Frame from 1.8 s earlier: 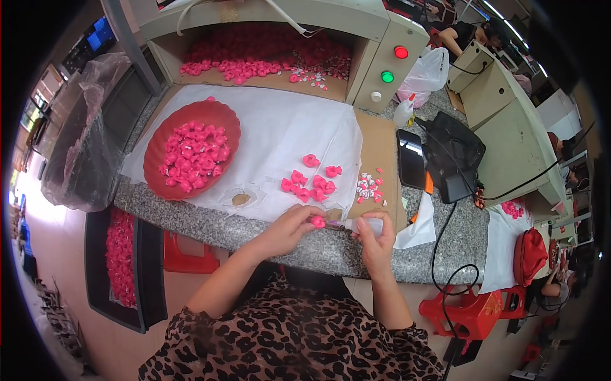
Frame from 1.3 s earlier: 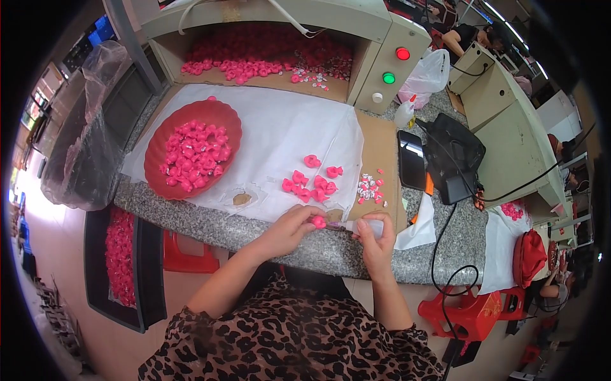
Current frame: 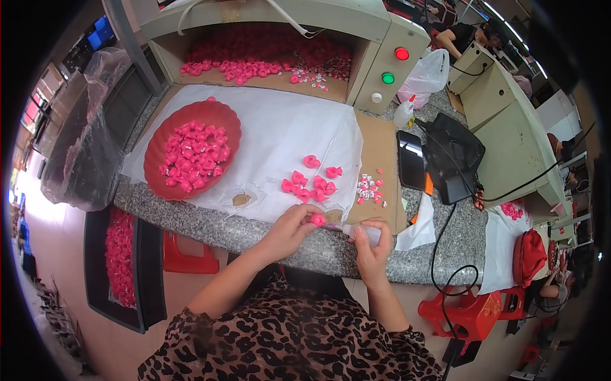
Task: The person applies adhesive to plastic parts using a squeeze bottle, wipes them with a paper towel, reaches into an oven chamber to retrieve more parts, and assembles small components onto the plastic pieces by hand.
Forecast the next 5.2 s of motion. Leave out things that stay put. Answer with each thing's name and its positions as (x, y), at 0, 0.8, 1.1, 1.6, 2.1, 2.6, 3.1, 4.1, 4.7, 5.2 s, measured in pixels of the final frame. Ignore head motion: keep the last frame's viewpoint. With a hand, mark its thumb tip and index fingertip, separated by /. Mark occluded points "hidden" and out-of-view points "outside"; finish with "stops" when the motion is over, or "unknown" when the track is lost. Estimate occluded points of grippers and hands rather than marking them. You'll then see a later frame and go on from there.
small translucent glue bottle with purple tip: (365, 233) (359, 239) (359, 241) (367, 226) (404, 220) (373, 205) (365, 235) (357, 237) (346, 243) (350, 245)
pink plastic toy part: (317, 220) (313, 222) (313, 222) (309, 221) (323, 220) (325, 224) (326, 227) (325, 230) (322, 233) (329, 233)
tiny pink and white component: hidden hidden hidden hidden hidden hidden (340, 230) (331, 232) (325, 233) hidden
left hand: (317, 227)/(319, 217) (318, 233)/(310, 222) (318, 232)/(310, 222) (318, 231)/(308, 221) (328, 230)/(320, 222) (324, 231)/(324, 219) (324, 230)/(328, 220) (327, 237)/(329, 226) (326, 238)/(326, 230) (333, 239)/(344, 232)
right hand: (359, 231)/(364, 227) (355, 236)/(360, 232) (353, 239)/(360, 235) (369, 231)/(372, 223) (407, 214)/(406, 207) (365, 207)/(367, 200) (348, 229)/(345, 226) (338, 232)/(337, 232) (334, 234)/(331, 229) (342, 234)/(335, 233)

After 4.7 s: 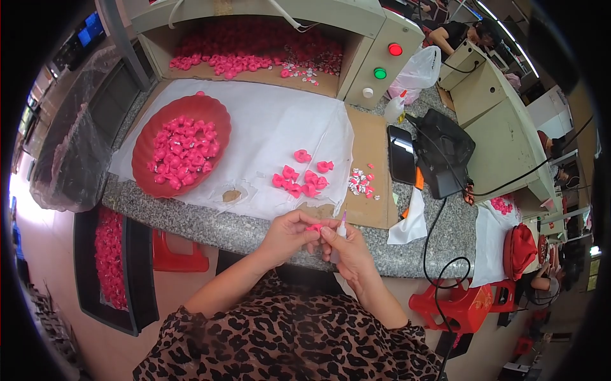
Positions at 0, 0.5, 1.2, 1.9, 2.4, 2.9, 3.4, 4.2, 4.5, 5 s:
small translucent glue bottle with purple tip: (339, 238) (343, 240) (341, 240) (341, 240) (341, 242) (342, 243) (336, 242) (334, 236) (338, 233) (368, 223)
pink plastic toy part: (314, 229) (322, 228) (321, 225) (322, 225) (325, 227) (319, 224) (288, 201) hidden hidden hidden
pink plastic toy part: (279, 180) (279, 180) (279, 180) (279, 180) (279, 180) (279, 180) (279, 180) (273, 188) (319, 231) (308, 213)
left hand: (319, 234)/(319, 226) (326, 235)/(337, 227) (326, 229)/(334, 231) (328, 229)/(336, 232) (331, 230)/(337, 231) (314, 224)/(325, 231) (280, 199)/(301, 203) (281, 196)/(271, 188) (325, 244)/(329, 225) (313, 223)/(310, 211)
right hand: (326, 229)/(324, 225) (335, 230)/(327, 228) (333, 227)/(324, 229) (335, 227)/(324, 232) (341, 224)/(331, 230) (336, 226)/(334, 235) (342, 225)/(334, 227) (342, 228)/(332, 225) (346, 225)/(335, 219) (374, 223)/(371, 215)

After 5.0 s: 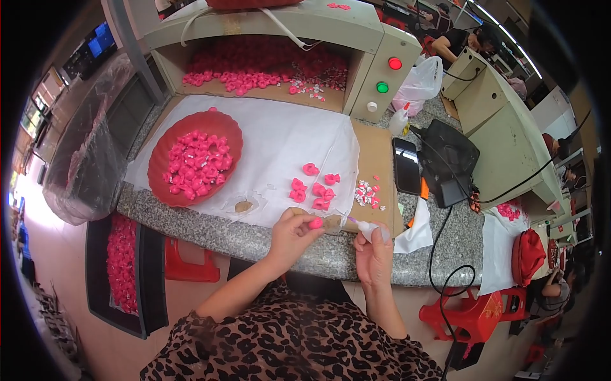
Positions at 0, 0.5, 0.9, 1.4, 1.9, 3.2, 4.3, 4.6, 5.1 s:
small translucent glue bottle with purple tip: (372, 231) (359, 248) (356, 246) (355, 247) (358, 244) (360, 242) (366, 236) (366, 236) (363, 242)
right hand: (378, 232)/(375, 224) (352, 247)/(358, 240) (350, 245)/(357, 239) (349, 245)/(355, 240) (351, 244)/(357, 238) (354, 240)/(360, 237) (359, 234)/(363, 231) (358, 233)/(363, 230) (356, 240)/(362, 237)

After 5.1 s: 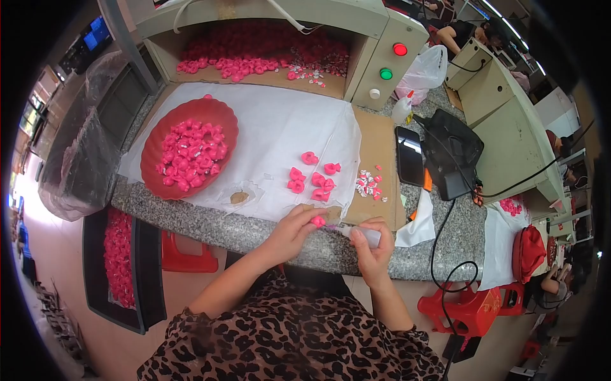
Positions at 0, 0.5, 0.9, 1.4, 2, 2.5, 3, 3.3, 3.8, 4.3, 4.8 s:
small translucent glue bottle with purple tip: (365, 235) (364, 237) (363, 237) (356, 242) (371, 232) (362, 242) (405, 198) (398, 200) (361, 235) (355, 236) (345, 237)
pink plastic toy part: (318, 221) (316, 220) (314, 220) (311, 221) (310, 222) (311, 221) (332, 227) (329, 226) (326, 226) (326, 228) (323, 230)
tiny pink and white component: hidden hidden (386, 199) (386, 199) (386, 199) (386, 199) (386, 199) (370, 208) (337, 227) (333, 229) (327, 229)
left hand: (316, 226)/(327, 213) (316, 228)/(323, 214) (316, 230)/(316, 217) (316, 230)/(310, 220) (314, 231)/(309, 222) (318, 232)/(308, 220) (332, 236)/(330, 228) (330, 231)/(330, 224) (327, 231)/(328, 221) (327, 232)/(327, 224) (326, 234)/(326, 227)
right hand: (358, 233)/(364, 231) (357, 235)/(362, 233) (356, 235)/(362, 232) (349, 240)/(357, 235) (368, 235)/(369, 225) (362, 240)/(366, 230) (394, 199)/(396, 197) (388, 204)/(393, 202) (343, 229)/(343, 228) (338, 231)/(337, 230) (335, 228)/(330, 229)

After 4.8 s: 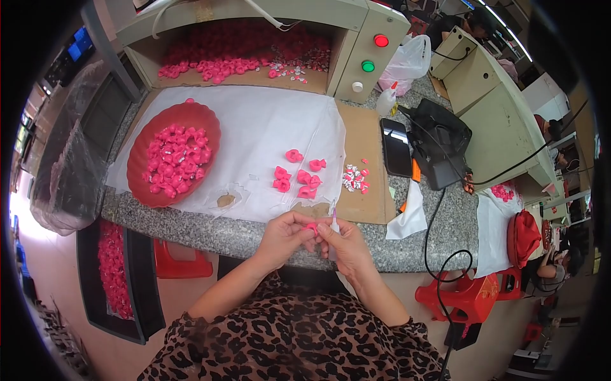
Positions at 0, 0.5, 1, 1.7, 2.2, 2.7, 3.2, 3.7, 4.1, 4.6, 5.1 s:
small translucent glue bottle with purple tip: (334, 233) (339, 240) (337, 240) (336, 240) (338, 241) (337, 245) (336, 242) (335, 240) (352, 224) (357, 230) (351, 232)
pink plastic toy part: (311, 228) (320, 228) (318, 226) (319, 227) (320, 226) (317, 222) (254, 185) hidden hidden hidden hidden
pink plastic toy part: (282, 185) (282, 185) (282, 185) (282, 185) (282, 185) (282, 185) (282, 185) (283, 185) (289, 197) (305, 211) (304, 213)
left hand: (314, 232)/(314, 224) (322, 231)/(333, 226) (323, 232)/(332, 232) (327, 233)/(331, 233) (328, 232)/(332, 233) (313, 226)/(322, 229) (244, 188)/(262, 183) (289, 194)/(285, 179) (284, 199)/(295, 196) (308, 222)/(305, 210) (307, 222)/(303, 211)
right hand: (323, 225)/(318, 226) (331, 228)/(324, 228) (330, 229)/(321, 229) (332, 228)/(322, 231) (334, 227)/(325, 234) (344, 221)/(330, 230) (348, 225)/(334, 227) (344, 225)/(331, 227) (351, 223)/(352, 215) (352, 228)/(357, 222) (344, 232)/(352, 226)

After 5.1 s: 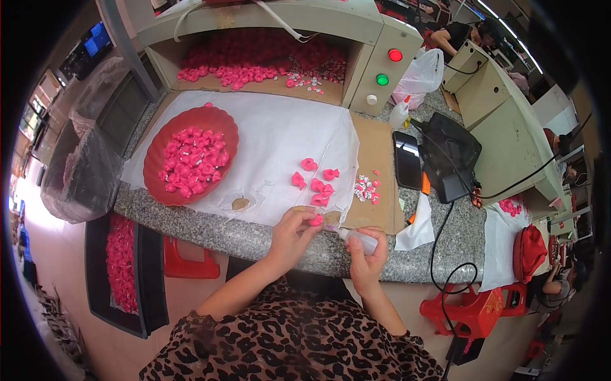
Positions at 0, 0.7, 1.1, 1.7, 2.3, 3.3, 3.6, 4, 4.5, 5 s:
small translucent glue bottle with purple tip: (361, 240) (359, 241) (361, 238) (370, 232) (365, 228) (364, 228) (364, 228) (365, 228) (364, 229) (362, 233)
right hand: (354, 240)/(362, 235) (352, 240)/(361, 235) (356, 237)/(362, 231) (364, 229)/(369, 224) (357, 227)/(362, 223) (357, 225)/(362, 221) (357, 226)/(362, 222) (357, 226)/(362, 222) (357, 226)/(362, 223) (354, 232)/(360, 227)

